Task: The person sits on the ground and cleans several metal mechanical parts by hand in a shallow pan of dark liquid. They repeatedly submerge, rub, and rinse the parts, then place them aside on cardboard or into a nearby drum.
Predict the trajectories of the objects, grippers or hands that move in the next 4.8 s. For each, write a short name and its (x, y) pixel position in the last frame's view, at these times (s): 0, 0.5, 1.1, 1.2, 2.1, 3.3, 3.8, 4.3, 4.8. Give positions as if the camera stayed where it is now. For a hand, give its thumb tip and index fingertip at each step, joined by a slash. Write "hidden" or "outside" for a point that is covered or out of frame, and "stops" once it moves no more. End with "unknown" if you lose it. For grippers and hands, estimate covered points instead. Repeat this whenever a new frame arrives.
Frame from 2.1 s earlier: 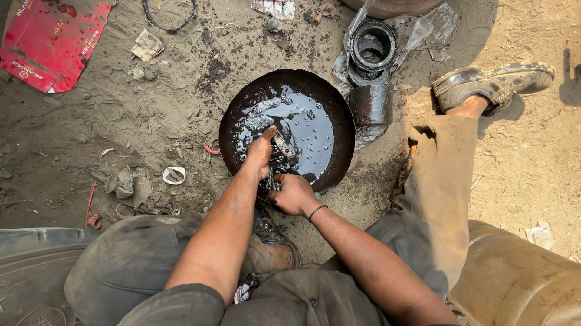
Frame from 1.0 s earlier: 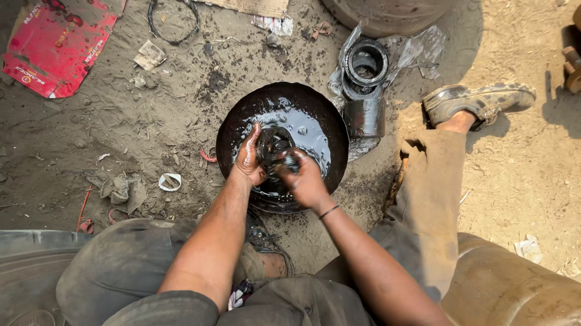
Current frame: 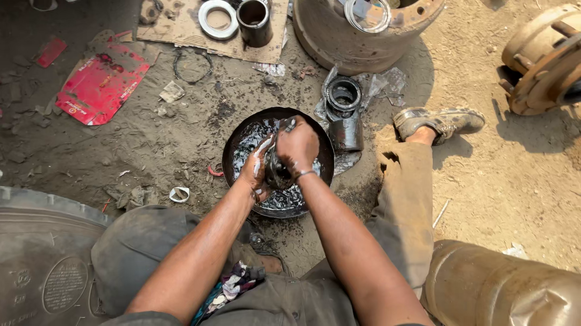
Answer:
large octagonal metal hub nut: (276, 164) (277, 151) (263, 157) (261, 149) (266, 158) (270, 153) (269, 155) (273, 155) (275, 152)
black oil-soaked rag: (287, 127) (293, 148) (271, 133) (263, 152) (278, 138) (287, 137) (286, 142) (288, 151) (285, 151)
left hand: (268, 141)/(284, 144) (256, 123)/(278, 125) (254, 126)/(275, 133) (248, 120)/(271, 130) (258, 125)/(272, 131) (254, 123)/(282, 136) (255, 124)/(278, 131) (258, 125)/(280, 130) (258, 129)/(276, 132)
right hand: (284, 127)/(295, 121) (307, 122)/(307, 122) (259, 132)/(266, 133) (252, 150)/(265, 145) (271, 131)/(271, 125) (277, 135)/(277, 137) (277, 134)/(280, 133) (291, 132)/(297, 132) (291, 135)/(296, 140)

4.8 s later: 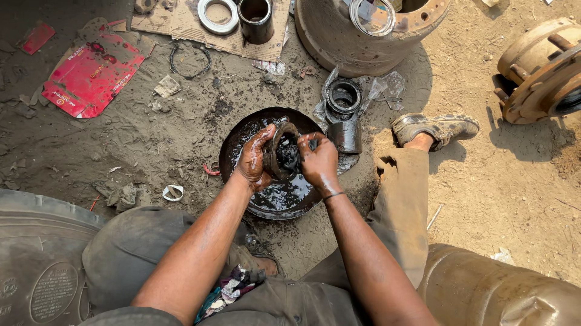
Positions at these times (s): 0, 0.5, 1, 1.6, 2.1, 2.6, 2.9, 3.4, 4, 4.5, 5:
large octagonal metal hub nut: (284, 152) (284, 151) (277, 143) (272, 137) (272, 139) (267, 134) (272, 134) (268, 133) (269, 136) (274, 139) (279, 144)
black oil-soaked rag: (292, 152) (295, 150) (292, 152) (293, 147) (291, 146) (286, 165) (292, 144) (287, 166) (290, 167) (297, 166) (300, 141)
left hand: (268, 128)/(286, 133) (267, 128)/(290, 134) (254, 121)/(278, 120) (244, 117)/(271, 113) (241, 118)/(270, 115) (233, 116)/(262, 112) (240, 117)/(267, 113) (238, 118)/(263, 113) (241, 120)/(261, 113) (247, 120)/(275, 115) (250, 117)/(282, 117)
right hand: (299, 136)/(303, 142) (308, 132)/(307, 133) (302, 142)/(303, 147) (295, 142)/(297, 144) (296, 146)/(297, 153) (279, 159)/(282, 162) (291, 143)/(293, 156) (282, 157)/(286, 161) (283, 156)/(288, 159) (293, 154)/(297, 157) (301, 145)/(307, 144)

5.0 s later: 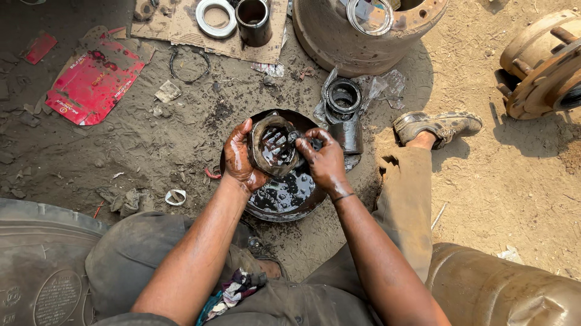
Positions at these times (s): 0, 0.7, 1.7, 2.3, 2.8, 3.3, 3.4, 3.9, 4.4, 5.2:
large octagonal metal hub nut: (275, 145) (282, 153) (289, 159) (286, 158) (282, 159) (272, 167) (269, 175) (266, 184) (277, 168) (283, 143)
black oil-soaked rag: (298, 141) (309, 142) (307, 150) (298, 145) (295, 142) (303, 181) (303, 182) (307, 170) (284, 162) (304, 155)
left hand: (246, 119)/(278, 118) (264, 125)/(289, 134) (277, 136)/(287, 135) (271, 134)/(280, 136) (269, 135)/(278, 137) (260, 144)/(270, 151) (261, 152)/(268, 158) (256, 164)/(263, 172) (275, 160)/(279, 170) (266, 129)/(274, 136)
right hand: (298, 145)/(305, 144) (304, 142)/(309, 144) (304, 141)/(310, 150) (295, 134)/(300, 133) (295, 129)/(299, 131) (299, 174)/(305, 177) (300, 182)/(307, 179) (305, 184)/(305, 171) (284, 161)/(292, 153) (296, 157)/(296, 149)

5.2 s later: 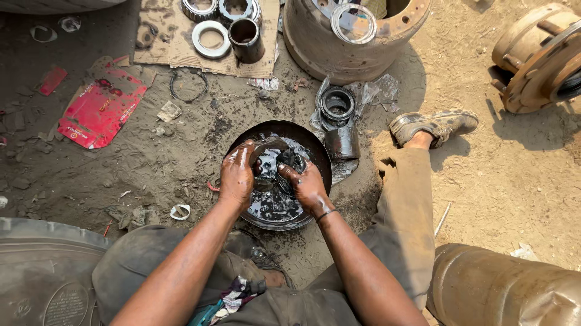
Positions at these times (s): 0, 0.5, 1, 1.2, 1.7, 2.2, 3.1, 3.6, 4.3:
large octagonal metal hub nut: (266, 158) (257, 175) (253, 173) (257, 175) (264, 184) (263, 179) (257, 166) (260, 169) (273, 183)
black oil-soaked rag: (290, 168) (271, 171) (272, 163) (258, 169) (267, 177) (285, 182) (277, 193) (287, 162) (297, 157)
left hand: (247, 146)/(258, 151) (244, 143)/(274, 156) (230, 142)/(269, 148) (242, 150)/(266, 149) (248, 152)/(267, 145) (244, 144)/(273, 154) (234, 138)/(263, 147) (246, 149)/(278, 151) (277, 183)/(286, 158)
right hand: (282, 170)/(282, 162) (261, 182)/(258, 172) (258, 175)/(264, 157) (246, 171)/(253, 159) (252, 177)/(263, 171) (281, 156)/(285, 153) (267, 195)/(278, 180) (293, 146)/(293, 143) (292, 148)/(299, 149)

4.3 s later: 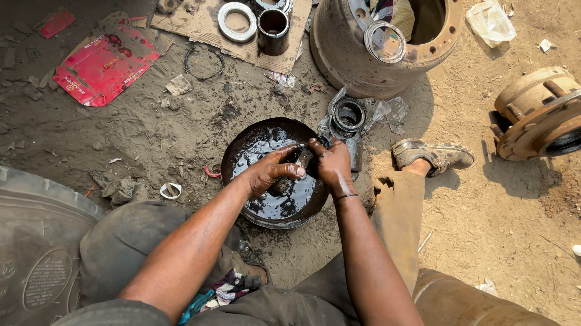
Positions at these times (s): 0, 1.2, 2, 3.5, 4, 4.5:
large octagonal metal hub nut: (290, 171) (282, 161) (267, 179) (289, 177) (286, 155) (283, 153)
black oil-soaked rag: (315, 151) (293, 168) (297, 183) (303, 151) (294, 182) (288, 197)
left hand: (298, 172)/(306, 150) (284, 138)/(295, 142) (262, 158)/(269, 165) (281, 156)/(290, 161) (272, 123)/(290, 132) (268, 116)/(297, 129)
right hand: (313, 141)/(319, 144) (296, 174)/(301, 164) (298, 204)/(294, 183) (304, 142)/(307, 147) (296, 177)/(300, 179) (289, 202)/(292, 190)

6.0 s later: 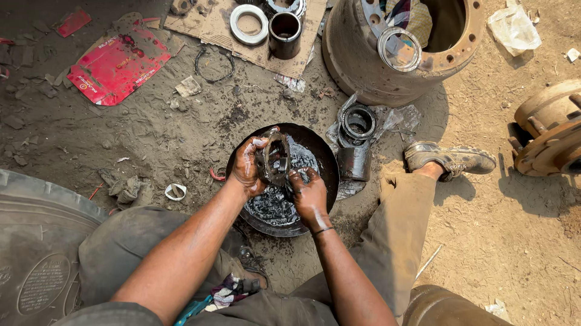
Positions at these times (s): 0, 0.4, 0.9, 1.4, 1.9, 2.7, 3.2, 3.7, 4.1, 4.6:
large octagonal metal hub nut: (276, 158) (265, 162) (259, 165) (274, 169) (288, 169) (307, 175) (315, 150) (327, 144) (303, 176) (313, 164)
black oil-soaked rag: (299, 177) (299, 198) (306, 189) (285, 205) stops
left hand: (262, 141)/(277, 134) (255, 135)/(266, 140) (251, 142)/(264, 148) (270, 147)/(276, 154) (278, 140)/(281, 161) (309, 163)/(304, 180) (310, 158)/(308, 168) (320, 175)/(310, 152) (312, 171)/(305, 180) (314, 179)/(308, 173)
right hand: (290, 174)/(295, 171) (294, 201)/(301, 193) (304, 183)/(305, 185) (268, 168)/(264, 165) (300, 169)/(306, 155) (324, 154)/(311, 154) (306, 152)/(306, 150) (329, 154)/(323, 145) (308, 162)/(301, 165) (320, 155)/(315, 155)

